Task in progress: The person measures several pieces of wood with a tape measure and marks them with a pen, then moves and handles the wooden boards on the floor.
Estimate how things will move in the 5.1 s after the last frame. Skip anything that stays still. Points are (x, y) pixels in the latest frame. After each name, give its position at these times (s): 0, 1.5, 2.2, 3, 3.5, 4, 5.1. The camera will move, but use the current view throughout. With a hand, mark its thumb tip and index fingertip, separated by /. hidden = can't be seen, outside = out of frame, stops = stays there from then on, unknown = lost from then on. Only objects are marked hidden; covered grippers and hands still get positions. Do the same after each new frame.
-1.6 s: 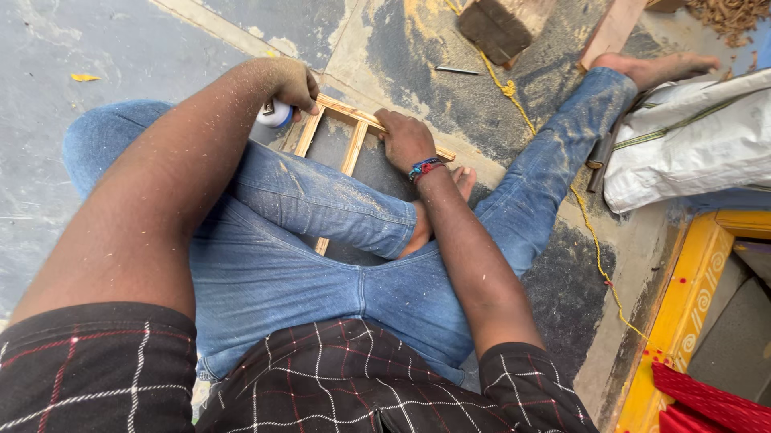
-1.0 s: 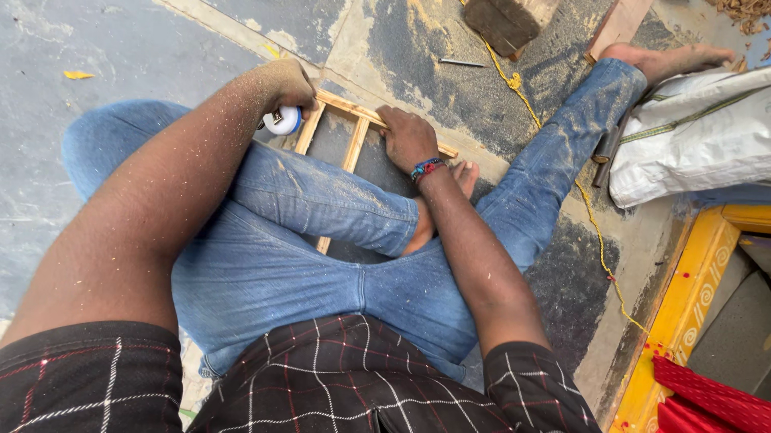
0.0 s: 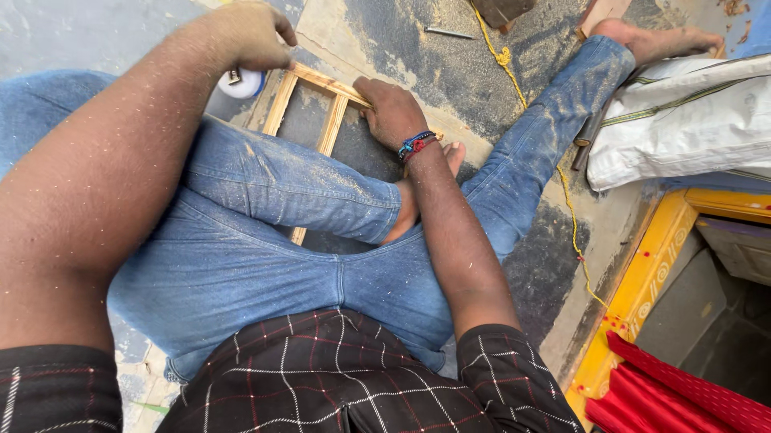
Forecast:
white and blue tape measure: (242, 82) (298, 109) (209, 76) (203, 86) (207, 82) stops
left hand: (287, 66)/(292, 41) (383, 63)/outside (257, 69)/(253, 74) (258, 79)/(248, 83) (260, 72)/(251, 75) (251, 68)/(245, 74) (253, 70)/(250, 62)
right hand: (366, 108)/(360, 88) (325, 88)/(329, 68) (365, 106)/(368, 88) (374, 106)/(366, 84) stops

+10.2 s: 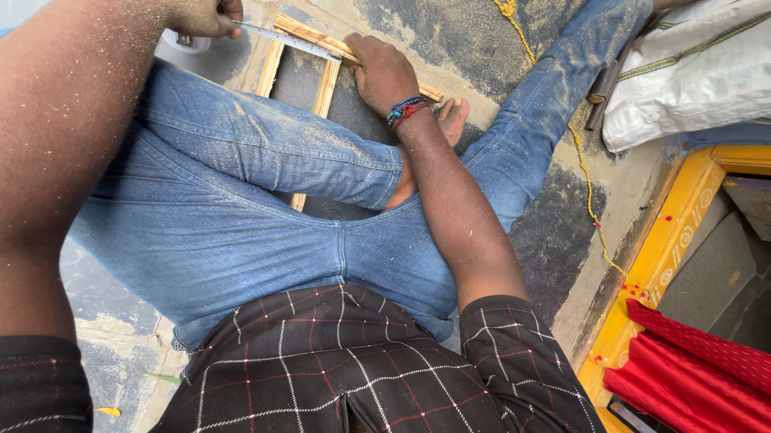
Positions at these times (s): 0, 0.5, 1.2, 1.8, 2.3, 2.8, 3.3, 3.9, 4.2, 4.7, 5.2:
white and blue tape measure: (187, 42) (187, 42) (188, 43) (181, 38) (202, 46) (206, 44) (228, 60) (244, 55) hidden hidden hidden
wooden frame of plywood slats: (328, 82) (328, 82) (328, 79) (330, 79) (336, 74) (332, 70) (327, 66) (318, 68) stops
left hand: (234, 31)/(228, 19) (232, 32)/(228, 17) (234, 31)/(236, 14) (227, 32)/(225, 25) (249, 28)/(249, 24) (275, 26)/(251, 31) (273, 63)/(247, 48) (273, 56)/(257, 47) (270, 62)/(260, 57) (268, 61)/(265, 51) (270, 60)/(262, 46)
right hand: (358, 66)/(349, 39) (356, 67)/(349, 40) (355, 64)/(348, 40) (359, 64)/(349, 31) (355, 72)/(355, 34) (354, 75)/(351, 23) (360, 63)/(349, 31) (361, 57)/(340, 33) (362, 53)/(341, 30) (362, 58)/(340, 28) (359, 58)/(345, 35)

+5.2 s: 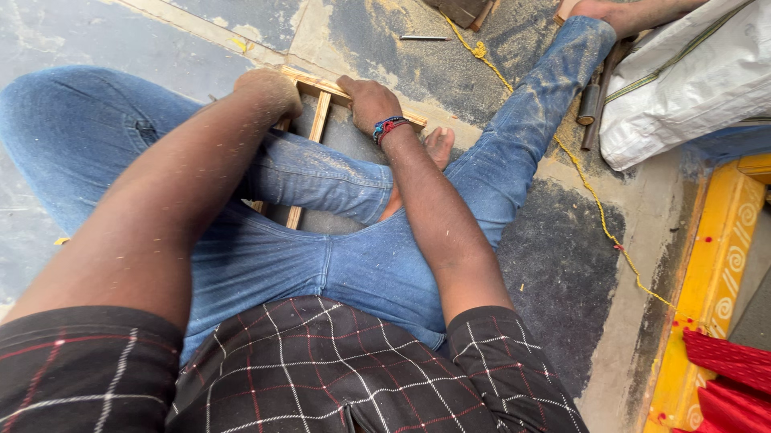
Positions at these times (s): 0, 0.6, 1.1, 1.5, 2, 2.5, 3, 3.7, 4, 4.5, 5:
white and blue tape measure: hidden (265, 132) (267, 126) (236, 114) (241, 114) (255, 116) (252, 113) (259, 120) (262, 118) (266, 112) (267, 112)
wooden frame of plywood slats: (320, 112) (323, 118) (323, 118) (323, 118) (323, 118) (323, 118) (323, 118) (325, 112) (327, 112) (329, 111) (338, 105)
left hand: (285, 114)/(281, 106) (302, 107)/(311, 69) (304, 133)/(321, 76) (265, 108)/(274, 114) (260, 104)/(269, 99) (283, 103)/(291, 99) (274, 102)/(286, 95) (283, 108)/(295, 98) (278, 105)/(296, 98) (274, 101)/(293, 98) (281, 92)/(292, 88)
right hand: (355, 103)/(342, 87) (332, 94)/(326, 79) (339, 104)/(332, 92) (349, 107)/(347, 104) (340, 105)/(341, 99) (342, 105)/(341, 99) (350, 107)/(348, 75) (333, 145)/(316, 135) (332, 147)/(319, 134) (333, 139)/(318, 128) (339, 136)/(326, 121)

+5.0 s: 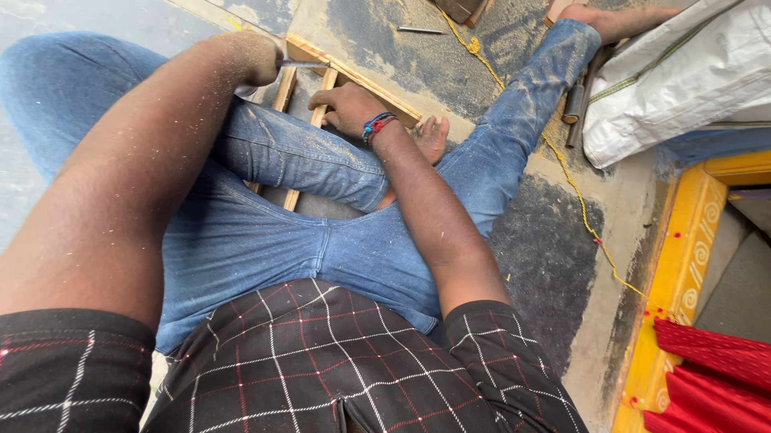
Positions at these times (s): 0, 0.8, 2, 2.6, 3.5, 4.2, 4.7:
white and blue tape measure: (246, 90) (256, 105) (254, 101) (254, 101) (256, 109) (225, 78) (291, 77)
wooden frame of plywood slats: (325, 88) (321, 91) (321, 99) (320, 98) (312, 102) stops
left hand: (263, 70)/(274, 67) (288, 108)/(264, 97) (286, 93)/(276, 67) (286, 92)/(274, 67) (294, 125)/(328, 9) (268, 61)/(262, 66) (292, 29)/(282, 28)
right hand: (324, 121)/(311, 105) (358, 97)/(361, 65) (362, 97)/(353, 75) (361, 98)/(350, 76) (288, 86)/(286, 76) (332, 82)/(335, 82) (321, 68)/(326, 46)

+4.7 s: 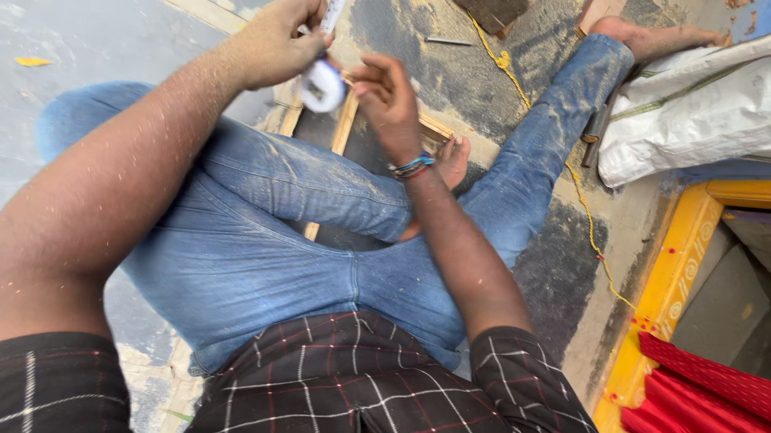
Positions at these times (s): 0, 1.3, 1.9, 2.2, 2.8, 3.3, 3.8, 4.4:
white and blue tape measure: (322, 87) (347, 118) (341, 122) (343, 116) (344, 107) stops
wooden frame of plywood slats: (345, 120) (346, 125) (354, 103) stops
left hand: (329, 40)/(317, 36) (316, 68)/(317, 64) (356, 192)/(352, 167) (368, 189)/(328, 167) (374, 173)/(331, 158) stops
right hand: (359, 86)/(365, 61) (364, 126)/(367, 116) (371, 137)/(373, 123) (374, 132)/(375, 119) (376, 128)/(379, 118) (376, 129)/(380, 119) (376, 127)/(378, 116) (374, 126)/(376, 113)

